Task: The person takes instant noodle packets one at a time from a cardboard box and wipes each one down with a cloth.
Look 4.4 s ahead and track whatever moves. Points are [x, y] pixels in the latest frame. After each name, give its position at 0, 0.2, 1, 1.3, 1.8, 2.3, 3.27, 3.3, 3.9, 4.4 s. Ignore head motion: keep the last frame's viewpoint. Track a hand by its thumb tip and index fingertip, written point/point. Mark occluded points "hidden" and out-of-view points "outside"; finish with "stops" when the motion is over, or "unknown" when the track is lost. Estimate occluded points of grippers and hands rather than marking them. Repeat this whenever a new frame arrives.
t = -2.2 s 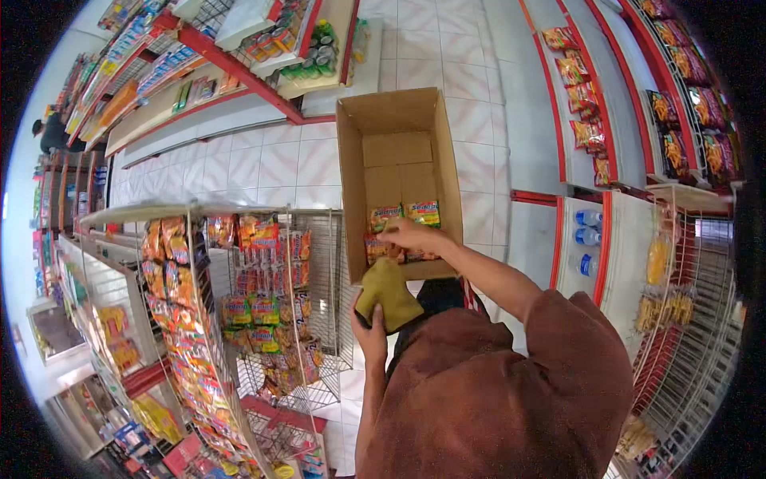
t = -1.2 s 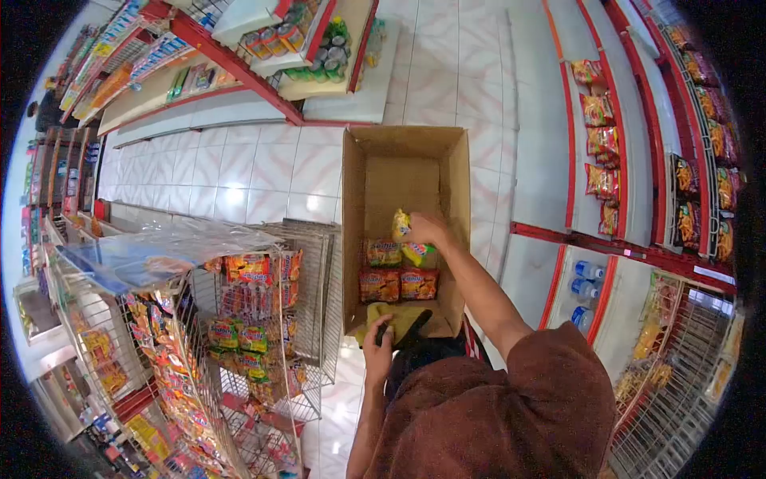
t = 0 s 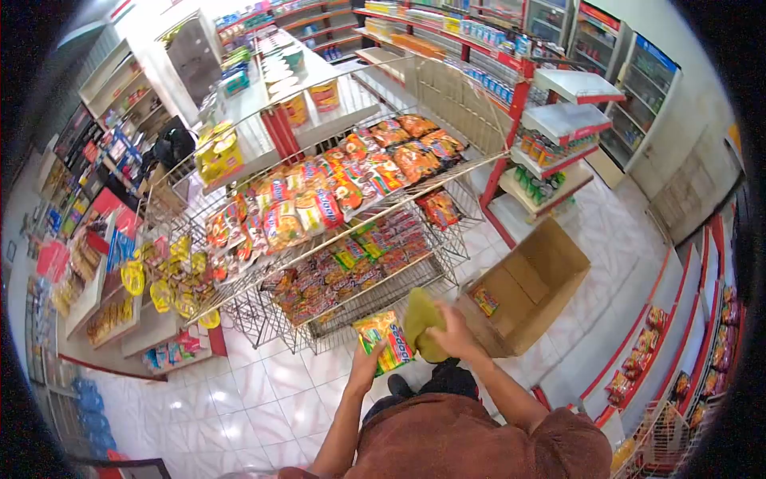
olive-yellow cleaning cloth: [425, 325] [377, 331] [353, 342] [365, 348] [385, 350] [421, 360] [407, 365] [406, 365] [389, 343] [357, 354]
green and yellow Sedaap noodle packet: [384, 341] [370, 360] [359, 316] [349, 359] [357, 348] [395, 361] [378, 367] [378, 367] [361, 334] [341, 344]
left hand: [381, 340]/[381, 333] [354, 334]/[373, 324] [343, 335]/[365, 321] [329, 341]/[356, 325] [348, 342]/[348, 327] [188, 394]/[180, 370] [198, 418]/[180, 396] [194, 424]/[175, 401] [370, 345]/[366, 324] [337, 343]/[360, 328]
right hand: [428, 327]/[431, 306] [387, 361]/[381, 340] [355, 371]/[351, 348] [355, 346]/[353, 320] [374, 340]/[382, 309] [406, 348]/[402, 326] [390, 354]/[385, 333] [391, 354]/[384, 333] [384, 329]/[390, 306] [348, 350]/[348, 325]

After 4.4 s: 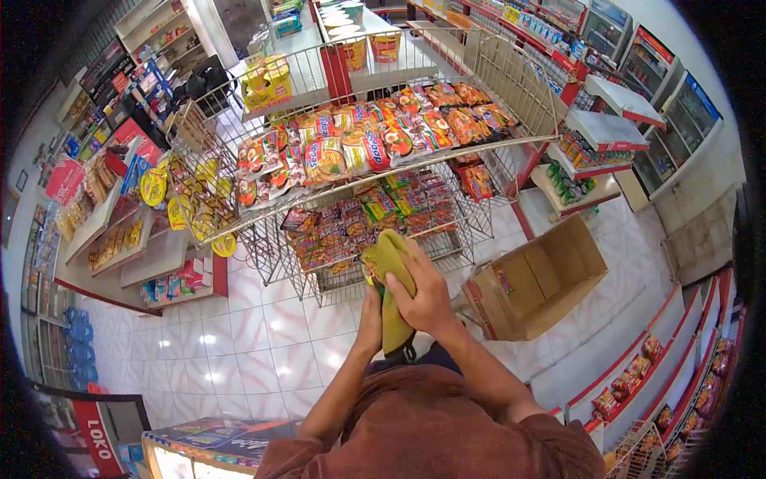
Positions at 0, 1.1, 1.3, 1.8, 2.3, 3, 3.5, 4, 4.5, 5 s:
olive-yellow cleaning cloth: [394, 293] [486, 281] [493, 278] [548, 275] [543, 283] [534, 285] [524, 307] [539, 293] [533, 283] [547, 267]
green and yellow Sedaap noodle packet: [376, 283] [452, 248] [458, 237] [501, 249] [503, 254] [499, 235] [484, 280] [497, 271] [493, 266] [508, 259]
left hand: [367, 284]/[391, 274] [447, 260]/[449, 254] [441, 249]/[453, 245] [491, 249]/[491, 244] [509, 267]/[514, 264] [497, 246]/[486, 231] [486, 284]/[489, 279] [500, 280]/[501, 274] [498, 278]/[491, 275] [513, 267]/[502, 263]
right hand: [385, 288]/[389, 261] [481, 273]/[483, 249] [489, 292]/[491, 264] [552, 245]/[535, 246] [550, 257]/[541, 237] [539, 268]/[541, 234] [528, 292]/[519, 268] [536, 295]/[532, 270] [543, 259]/[532, 254] [552, 250]/[546, 238]

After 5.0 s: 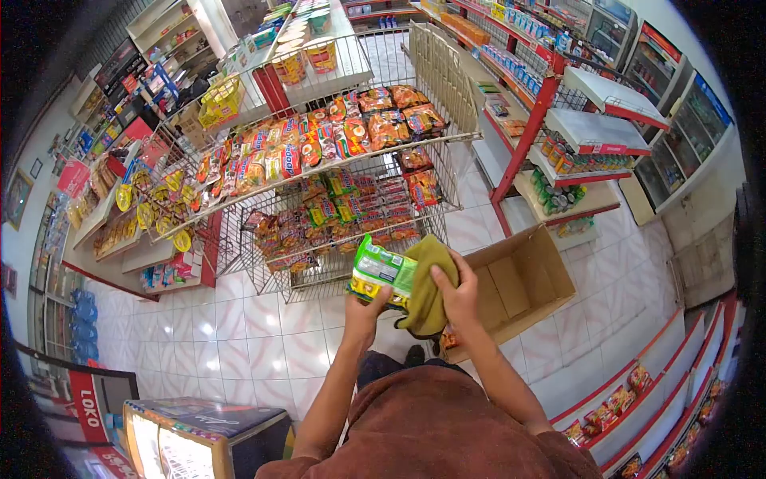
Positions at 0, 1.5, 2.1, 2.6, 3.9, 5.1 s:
olive-yellow cleaning cloth: [429, 287] [416, 318] [385, 314] [355, 286] [371, 311] [443, 329]
green and yellow Sedaap noodle packet: [383, 274] [383, 297] [367, 284] [334, 259] hidden hidden
left hand: [383, 283]/[380, 278] [356, 289]/[364, 285] [366, 290]/[381, 289] [329, 268]/[337, 265] [347, 214]/[340, 203] [422, 313]/[432, 287]
right hand: [431, 268]/[437, 254] [415, 294]/[407, 287] [391, 292]/[396, 275] [361, 270]/[370, 275] [390, 300]/[393, 303] [455, 304]/[459, 304]

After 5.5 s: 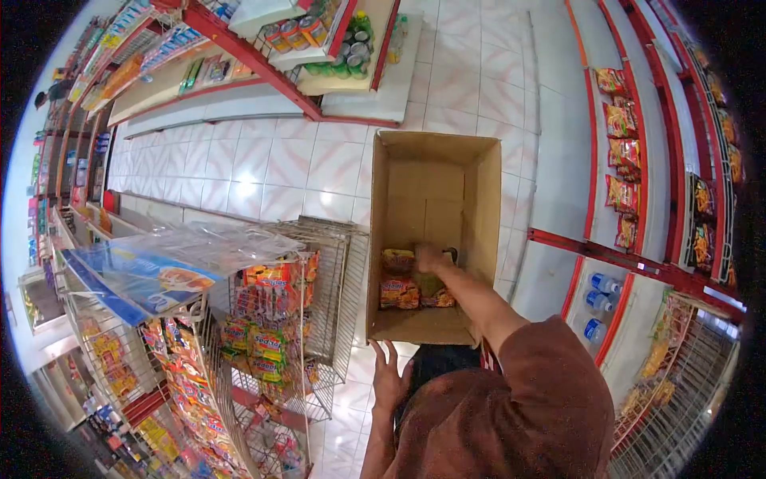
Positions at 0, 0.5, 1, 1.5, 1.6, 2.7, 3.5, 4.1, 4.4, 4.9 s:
olive-yellow cleaning cloth: [432, 279] [442, 373] [372, 412] outside outside outside outside outside outside outside
green and yellow Sedaap noodle packet: [399, 260] [389, 363] [345, 447] outside outside outside outside outside outside [349, 476]
left hand: [411, 363]/[387, 339] [394, 378]/[366, 353] [323, 455]/[326, 433] outside/[324, 470] outside/[325, 468] outside outside/[320, 476] outside/[321, 478] outside/[316, 476] outside/[323, 470]
right hand: [413, 265]/[419, 256] [408, 370]/[408, 336] [349, 398]/[354, 393] outside outside outside outside outside outside outside

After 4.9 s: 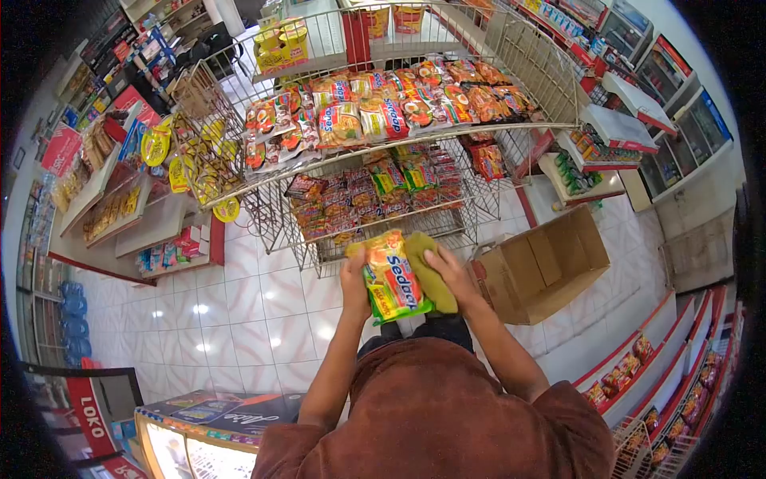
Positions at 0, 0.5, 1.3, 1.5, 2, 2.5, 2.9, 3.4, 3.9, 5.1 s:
olive-yellow cleaning cloth: [431, 273] [403, 263] [385, 272] [386, 285] [388, 282] [382, 269] [408, 269] [424, 302] [408, 274] [424, 224]
green and yellow Sedaap noodle packet: [390, 278] [382, 288] [373, 242] [371, 241] [368, 248] [379, 252] [383, 290] [395, 285] [412, 257] [411, 184]
left hand: [351, 250]/[367, 247] [367, 270]/[391, 263] [340, 239]/[377, 227] [333, 232]/[372, 222] [328, 233]/[365, 220] [353, 251]/[388, 242] [362, 261]/[391, 254] [370, 265]/[381, 257] [389, 264]/[393, 264] [345, 303]/[350, 303]
right hand: [425, 253]/[418, 247] [400, 250]/[405, 226] [385, 288]/[380, 263] [385, 289]/[374, 265] [391, 296]/[384, 274] [385, 279]/[383, 253] [408, 268]/[407, 242] [424, 295]/[418, 274] [412, 288]/[407, 265] [424, 186]/[428, 194]

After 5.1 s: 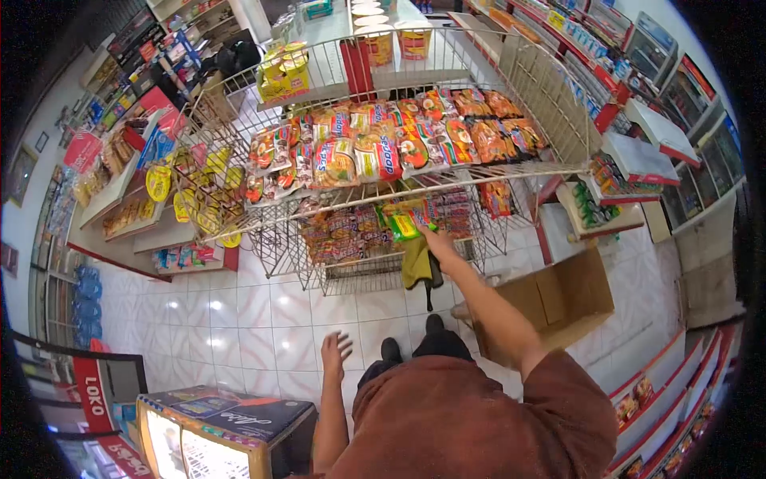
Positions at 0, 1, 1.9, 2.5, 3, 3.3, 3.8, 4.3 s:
olive-yellow cleaning cloth: [418, 263] [420, 252] [470, 320] [493, 317] [497, 309] [469, 300] [413, 296] [335, 286]
orange Sedaap noodle packet: hidden hidden [522, 334] [491, 338] [526, 303] [440, 308] [357, 312] [346, 320]
left hand: [333, 333]/[339, 332] [349, 352]/[346, 355] [471, 322]/[466, 317] [490, 315]/[489, 317] [494, 313]/[495, 311] [435, 298]/[440, 298] [347, 308]/[358, 301] [317, 294]/[351, 283]
right hand: [419, 227]/[425, 233] [440, 230]/[442, 232] [527, 295]/[524, 298] [494, 314]/[493, 318] [540, 303]/[535, 302] [476, 302]/[471, 295] [417, 293]/[412, 290] [333, 306]/[327, 282]

